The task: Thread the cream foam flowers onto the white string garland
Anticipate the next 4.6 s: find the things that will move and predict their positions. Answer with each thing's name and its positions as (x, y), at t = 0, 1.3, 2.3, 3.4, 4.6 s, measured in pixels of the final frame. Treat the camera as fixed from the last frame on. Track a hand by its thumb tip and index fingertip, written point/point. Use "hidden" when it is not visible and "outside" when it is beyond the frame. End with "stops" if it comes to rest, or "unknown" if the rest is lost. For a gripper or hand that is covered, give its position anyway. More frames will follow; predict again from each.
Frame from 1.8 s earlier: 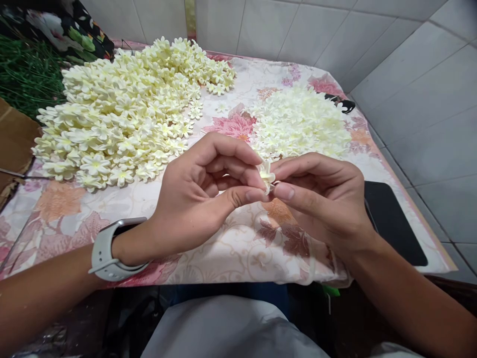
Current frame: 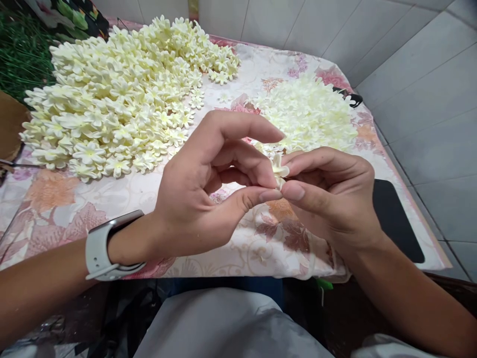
left hand: (321, 174)/(299, 107) (355, 143)/(320, 16) (280, 191)/(282, 155) (264, 192)/(282, 181) (256, 191)/(281, 180)
right hand: (269, 197)/(288, 174) (274, 195)/(291, 175) (282, 192)/(295, 179) (279, 185)/(304, 172) (277, 185)/(300, 171)

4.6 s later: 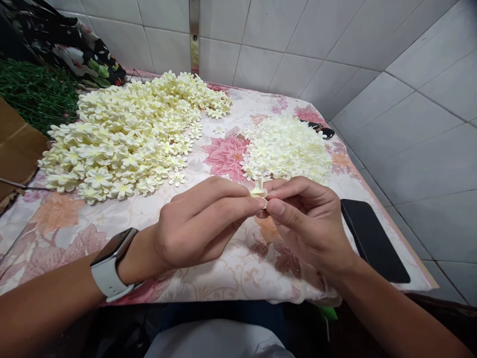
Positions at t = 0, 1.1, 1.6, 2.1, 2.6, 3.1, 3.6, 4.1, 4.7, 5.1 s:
cream foam flower stack: (259, 194) (257, 193) (256, 196) (255, 196) (256, 193) (257, 197) (258, 202) stops
left hand: (244, 215)/(262, 206) (248, 214)/(259, 206) (239, 226)/(255, 211) (240, 222)/(253, 216) (244, 213)/(261, 205) (240, 212)/(259, 209) (243, 221)/(258, 213) (243, 220)/(258, 216) (244, 218)/(261, 216) (247, 218)/(259, 219)
right hand: (258, 210)/(274, 200) (260, 205)/(273, 202) (260, 206)/(272, 202) (258, 205)/(271, 202) (260, 205)/(270, 201) (257, 215)/(271, 204) (254, 221)/(271, 211) (255, 226)/(272, 213) (253, 225)/(269, 213) (256, 222)/(269, 209)

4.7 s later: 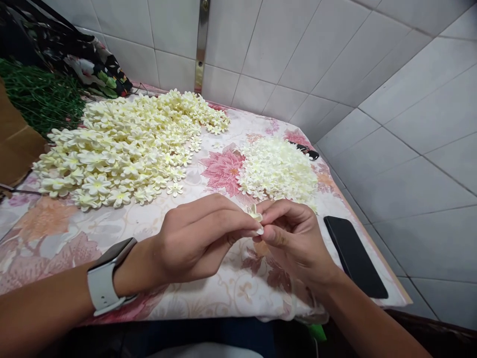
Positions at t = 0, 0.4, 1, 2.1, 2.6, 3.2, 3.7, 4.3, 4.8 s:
cream foam flower stack: (256, 217) (256, 220) (255, 219) (256, 227) (255, 226) (256, 227) (257, 226) (257, 223) (254, 220)
left hand: (242, 231)/(259, 230) (246, 232)/(257, 232) (253, 230)/(258, 240) (251, 227)/(255, 241) (255, 231)/(253, 238) (255, 228)/(254, 234) (256, 224)/(253, 230) (256, 223)/(255, 229) (256, 222)/(256, 226)
right hand: (252, 238)/(266, 227) (254, 235)/(266, 223) (251, 238)/(262, 222) (251, 231)/(258, 223) (251, 231)/(257, 222) (248, 239)/(257, 223) (249, 231)/(257, 219) (249, 230)/(257, 219) (253, 228)/(259, 222)

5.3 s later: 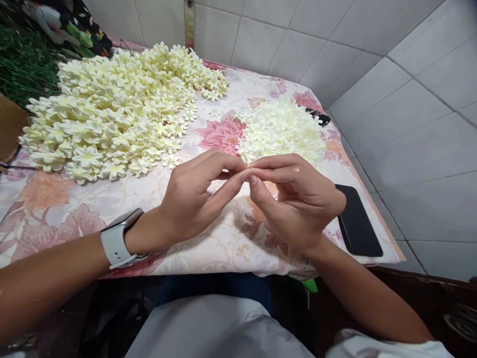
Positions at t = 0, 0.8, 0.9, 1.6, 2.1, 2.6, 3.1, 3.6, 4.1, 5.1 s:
cream foam flower stack: (247, 165) (249, 166) (250, 167) (251, 165) (241, 166) (241, 166) (241, 168) (241, 165) (248, 159) (260, 155)
left hand: (246, 175)/(245, 177) (248, 177)/(251, 169) (248, 175)/(253, 168) (256, 178)/(249, 167) (240, 172)/(235, 179) (244, 174)/(239, 173) (234, 170)/(235, 170) (236, 168)/(232, 168) (242, 158)/(232, 162) (273, 166)/(259, 145)
right hand: (247, 178)/(249, 179) (249, 176)/(249, 176) (250, 176)/(251, 175) (252, 174)/(254, 171) (242, 176)/(243, 177) (241, 175)/(244, 175) (240, 175)/(239, 179) (244, 165)/(249, 170) (256, 159)/(259, 163) (258, 163)/(266, 163)

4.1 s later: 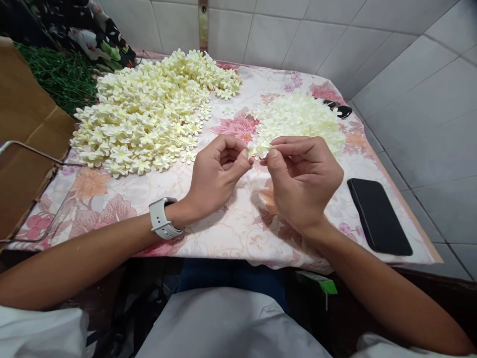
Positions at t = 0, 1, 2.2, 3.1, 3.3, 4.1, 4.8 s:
cream foam flower stack: (261, 151) (273, 147) (272, 167) (272, 170) (270, 169) (274, 175) (265, 169)
left hand: (256, 150)/(246, 155) (286, 155)/(272, 138) (269, 170)/(268, 174) (270, 179)/(265, 176) (270, 177)/(264, 177) (266, 185)/(267, 195) (279, 193)/(268, 174)
right hand: (269, 151)/(272, 155) (271, 154)/(279, 154) (266, 179)/(275, 174) (263, 187)/(274, 169) (265, 185)/(270, 175) (268, 188)/(274, 172) (266, 174)/(270, 178)

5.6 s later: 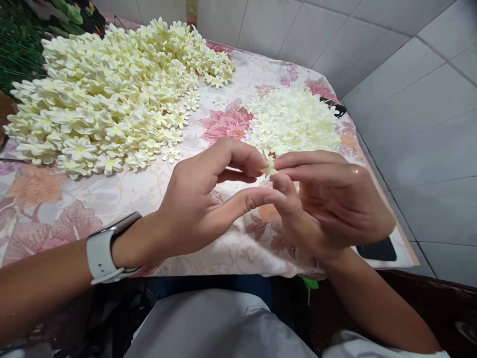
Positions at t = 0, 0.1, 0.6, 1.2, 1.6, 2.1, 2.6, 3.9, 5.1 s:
cream foam flower stack: (269, 169) (264, 171) (265, 167) (263, 169) (267, 166) (285, 159) (325, 126) (303, 179) (302, 189)
left hand: (271, 202)/(265, 177) (270, 204)/(262, 179) (292, 189)/(253, 178) (288, 186)/(250, 189) (285, 175)/(245, 186) (292, 179)/(243, 181) (291, 133)/(271, 148) (292, 194)/(314, 198) (290, 199)/(308, 209)
right hand: (266, 180)/(273, 181) (262, 186)/(266, 184) (267, 173)/(271, 175) (263, 174)/(271, 176) (274, 160)/(280, 170) (298, 152)/(299, 162) (340, 119)/(335, 138) (291, 197)/(313, 193) (302, 205)/(315, 206)

